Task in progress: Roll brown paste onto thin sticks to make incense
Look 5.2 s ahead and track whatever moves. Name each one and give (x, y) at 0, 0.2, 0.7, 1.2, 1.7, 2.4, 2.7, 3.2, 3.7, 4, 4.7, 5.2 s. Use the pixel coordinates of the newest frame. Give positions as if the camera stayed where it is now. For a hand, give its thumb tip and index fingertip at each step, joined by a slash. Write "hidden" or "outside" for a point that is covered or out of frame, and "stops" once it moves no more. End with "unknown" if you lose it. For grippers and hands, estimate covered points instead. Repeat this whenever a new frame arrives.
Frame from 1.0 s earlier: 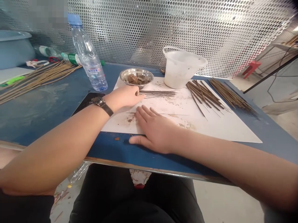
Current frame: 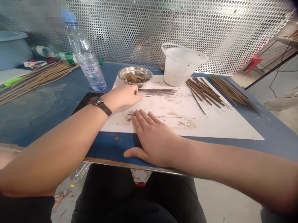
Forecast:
thin stick coated with brown paste: (150, 116) (152, 110) (149, 116) (151, 116) (150, 106) (149, 104) (149, 104) (151, 110) (151, 110) (150, 110) (150, 118) (148, 108)
left hand: (144, 97)/(136, 98) (144, 97)/(137, 99) (143, 98)/(136, 99) (143, 99)/(137, 99) (141, 97)/(136, 101) (140, 104)/(137, 106) (136, 105)/(133, 107) (137, 103)/(133, 104) (139, 102)/(136, 102) (139, 102)/(136, 102) (142, 111)/(142, 108) (147, 109)/(144, 108)
right hand: (122, 149)/(130, 115) (124, 138)/(131, 110) (127, 143)/(132, 114) (130, 142)/(133, 114) (149, 105)/(147, 107) (145, 103)/(146, 108) (143, 105)/(145, 106) (130, 130)/(141, 107) (129, 132)/(138, 108) (128, 130)/(138, 109) (117, 171)/(120, 157) (171, 99)/(171, 103)

